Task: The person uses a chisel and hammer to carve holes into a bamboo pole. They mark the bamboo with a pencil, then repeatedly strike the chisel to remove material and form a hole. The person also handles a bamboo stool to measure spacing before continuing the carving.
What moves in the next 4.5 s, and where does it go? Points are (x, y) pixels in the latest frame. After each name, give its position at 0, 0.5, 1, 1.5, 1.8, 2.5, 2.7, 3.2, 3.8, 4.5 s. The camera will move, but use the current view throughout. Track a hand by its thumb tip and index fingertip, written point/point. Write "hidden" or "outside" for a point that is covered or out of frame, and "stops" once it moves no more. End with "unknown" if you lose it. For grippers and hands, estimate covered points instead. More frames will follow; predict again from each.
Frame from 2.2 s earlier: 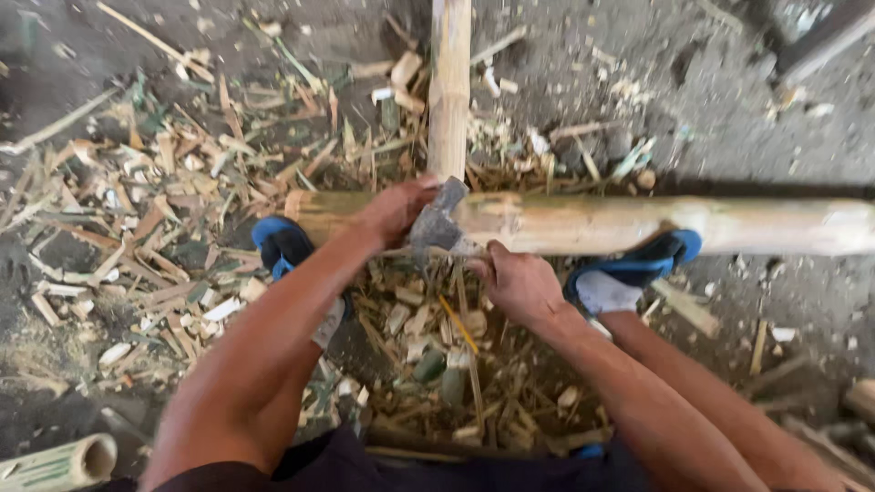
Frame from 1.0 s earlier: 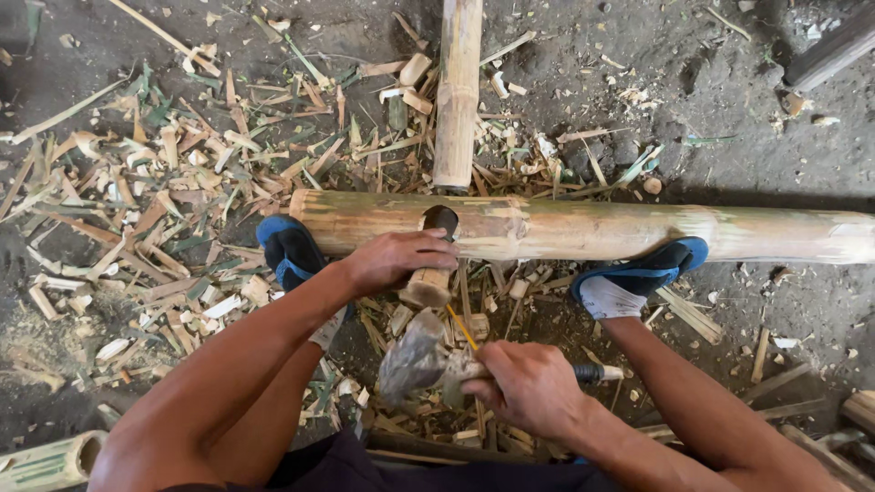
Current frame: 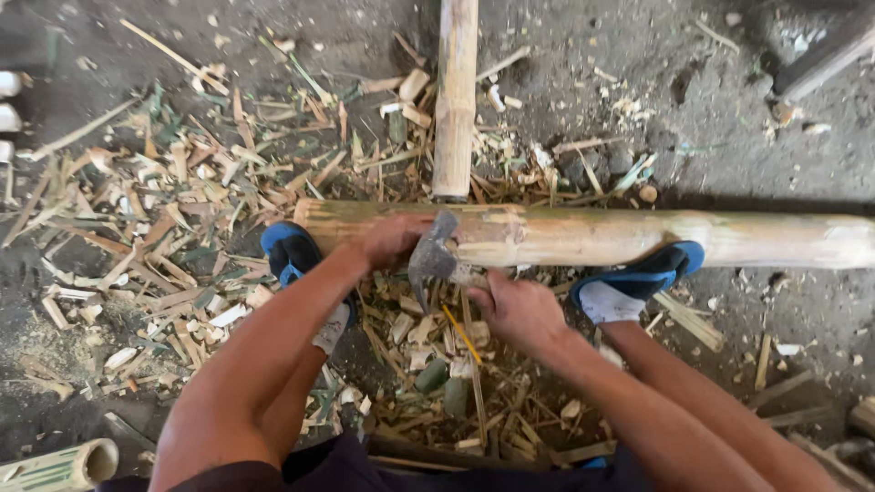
claw hammer: (468, 275) (449, 343) (462, 356) (465, 351) (462, 334) (489, 254) (522, 283) (501, 341) (456, 310) (465, 327)
wooden-handled chisel: (429, 266) (426, 270) (429, 268) (428, 265) (434, 246) (435, 253) (439, 282) (433, 280) (437, 238) (431, 268)
left hand: (426, 247)/(452, 236) (408, 294)/(435, 271) (420, 284)/(444, 250) (419, 285)/(445, 251) (426, 256)/(448, 232) (442, 264)/(461, 226) (433, 285)/(462, 273) (421, 283)/(448, 272) (429, 272)/(449, 239) (416, 291)/(443, 274)
right hand: (471, 292)/(496, 288) (443, 363)/(469, 343) (464, 373)/(488, 357) (464, 355)/(487, 342) (457, 326)/(481, 316) (496, 269)/(504, 273) (528, 298)/(534, 291) (496, 355)/(515, 346) (456, 323)/(478, 321) (466, 341)/(488, 333)

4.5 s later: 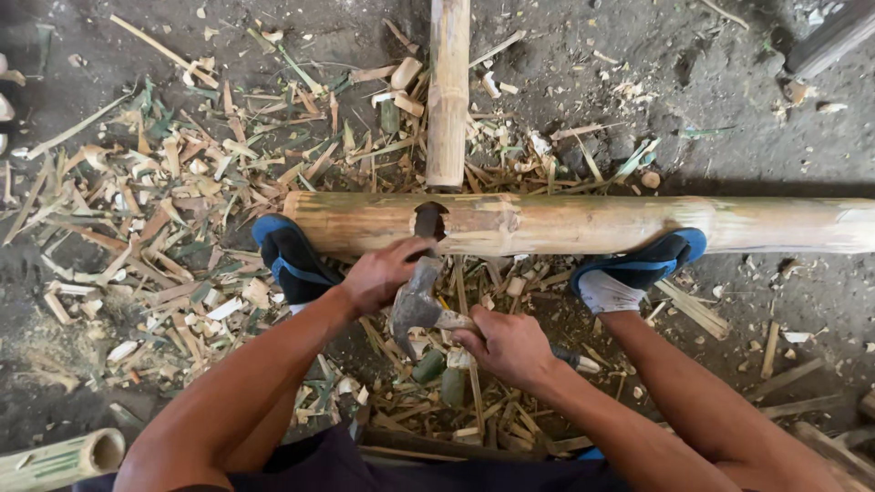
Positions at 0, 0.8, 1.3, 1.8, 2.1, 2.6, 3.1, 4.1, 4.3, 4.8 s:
claw hammer: (457, 321) (447, 294) (447, 246) (493, 230) (472, 220) (461, 204) (357, 204) (362, 195) (324, 172) (282, 231)
wooden-handled chisel: (417, 262) (410, 242) (419, 223) (428, 204) (439, 238) (422, 253) (429, 301) stops
long bamboo pole with hole: (588, 224) (588, 224) (588, 224) (588, 224) (588, 224) (588, 224) (582, 229) (564, 242) (563, 238) (625, 238)
left hand: (408, 285)/(435, 267) (411, 261)/(431, 231) (413, 231)/(425, 211) (434, 223)/(448, 200) (447, 226)/(455, 216) (446, 246)/(417, 216) (392, 242)/(396, 205) (422, 250)/(426, 225) (414, 245)/(409, 209) (432, 248)/(429, 217)
right hand: (457, 335)/(480, 326) (430, 309)/(458, 304) (454, 255)/(474, 255) (489, 244)/(503, 243) (472, 228)/(486, 236) (460, 233)/(475, 220) (363, 220)/(374, 211) (339, 204)/(341, 186) (318, 200)/(334, 192) (275, 241)/(262, 222)

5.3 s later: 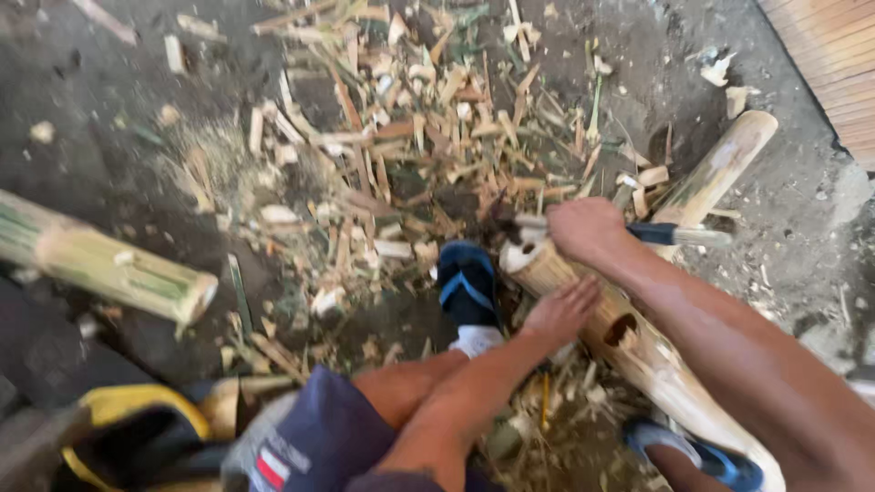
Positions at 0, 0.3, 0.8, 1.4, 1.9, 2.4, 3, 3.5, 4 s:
claw hammer: (595, 228) (536, 171) (659, 245) (684, 356) (659, 371) (675, 401) (685, 420) (832, 485) outside
long bamboo pole with hole: (697, 407) (695, 405) (712, 410) stops
short pale bamboo tube: (711, 178) (711, 178) (711, 178) (703, 205) (712, 204) (766, 240) (763, 265) (727, 308) (712, 317)
left hand: (576, 325)/(598, 295) (580, 317)/(601, 291) (568, 318)/(591, 293) (622, 293)/(615, 264) (690, 288)/(659, 238) (756, 348)/(713, 281) (717, 390)/(753, 309) (660, 389)/(707, 329) (653, 392)/(709, 326)
right hand: (552, 230)/(556, 224) (534, 192)/(552, 198) (634, 256)/(652, 248) (672, 360)/(664, 368) (664, 362)/(645, 368) (681, 385)/(652, 383) (685, 396)/(655, 393) (782, 457)/(771, 445) outside

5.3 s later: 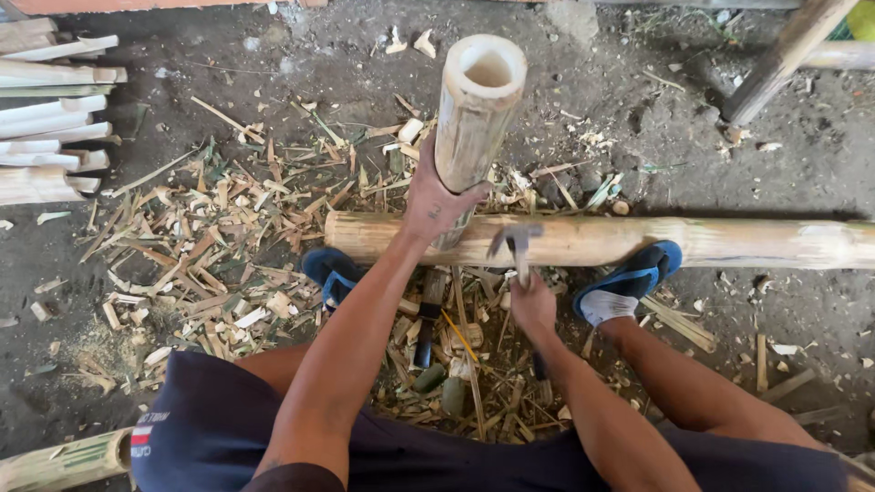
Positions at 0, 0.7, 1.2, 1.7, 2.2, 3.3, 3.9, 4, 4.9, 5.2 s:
claw hammer: (525, 283) (534, 300) (540, 312) (540, 312) (540, 312) (540, 312) (540, 312) (540, 312) hidden hidden
long bamboo pole with hole: (608, 242) (608, 242) (608, 242) (608, 242) (608, 242) (573, 239) (418, 251) (415, 247) (532, 99) (727, 52)
short pale bamboo tube: (469, 144) (476, 123) (581, 106) (258, 205) (28, 466) (276, 197) (276, 197) (276, 197) hidden hidden
left hand: (493, 190)/(441, 125) (517, 196)/(475, 117) (634, 166)/(600, 38) (361, 167)/(312, 66) (278, 340)/(239, 301) (451, 238)/(469, 223) (337, 206)/(349, 165) (415, 235)/(430, 203) (570, 212)/(577, 170) outside
right hand: (513, 279)/(521, 282) (518, 173)/(518, 159) (614, 111)/(616, 77) (392, 163)/(415, 102) (289, 302)/(286, 287) (554, 263)/(574, 275) (566, 246)/(562, 273) (554, 249)/(550, 276) (583, 224)/(580, 234) outside

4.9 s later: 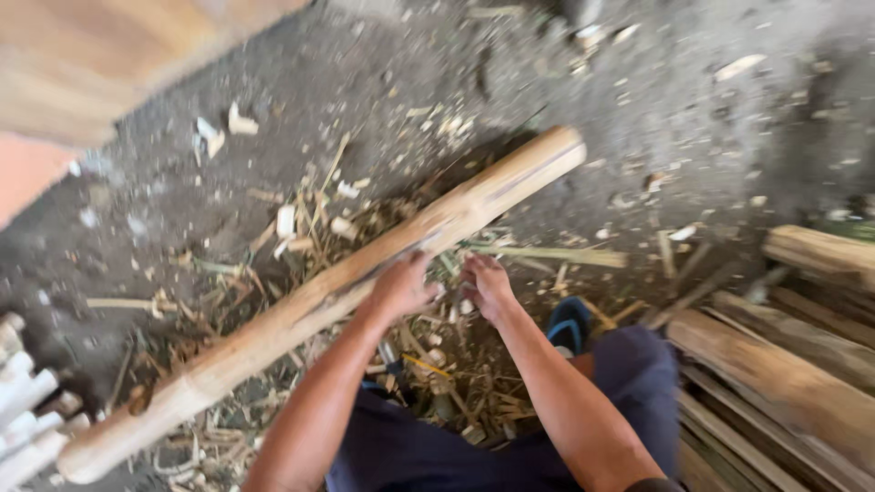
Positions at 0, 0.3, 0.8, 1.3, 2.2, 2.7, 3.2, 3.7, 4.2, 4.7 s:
long bamboo pole with hole: (349, 283) (443, 227) stops
left hand: (443, 291)/(434, 241) (685, 266)/(662, 229) outside outside outside outside outside outside outside unknown
right hand: (468, 258)/(473, 256) (684, 213)/(667, 216) outside outside outside outside outside outside outside outside

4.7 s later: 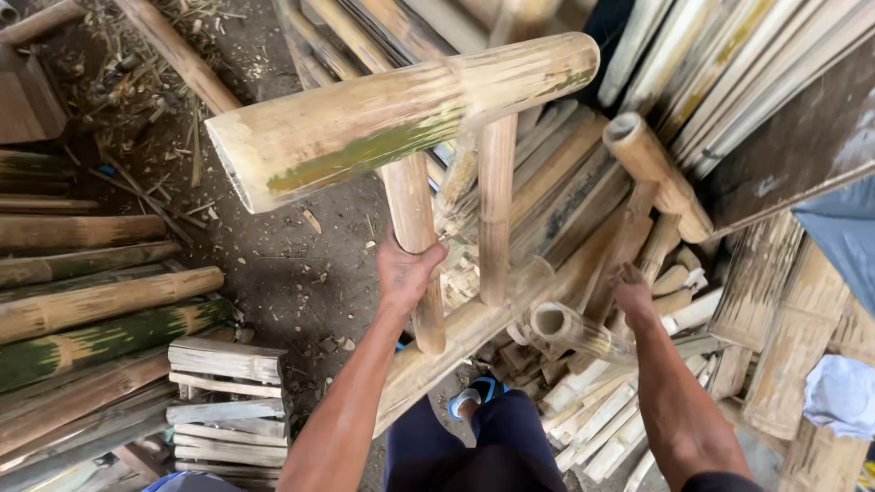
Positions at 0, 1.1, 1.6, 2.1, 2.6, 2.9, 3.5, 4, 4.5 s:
green-streaked bamboo stool frame: (451, 225) (64, 156) outside outside outside outside outside outside outside
left hand: (442, 244)/(421, 221) (102, 142)/(96, 139) (4, 55)/(40, 71) outside outside outside outside outside (111, 9)/(126, 9)
right hand: (608, 272)/(617, 257) (165, 209)/(152, 169) (92, 121)/(101, 118) (24, 30)/(21, 1) outside outside outside outside (108, 20)/(126, 8)

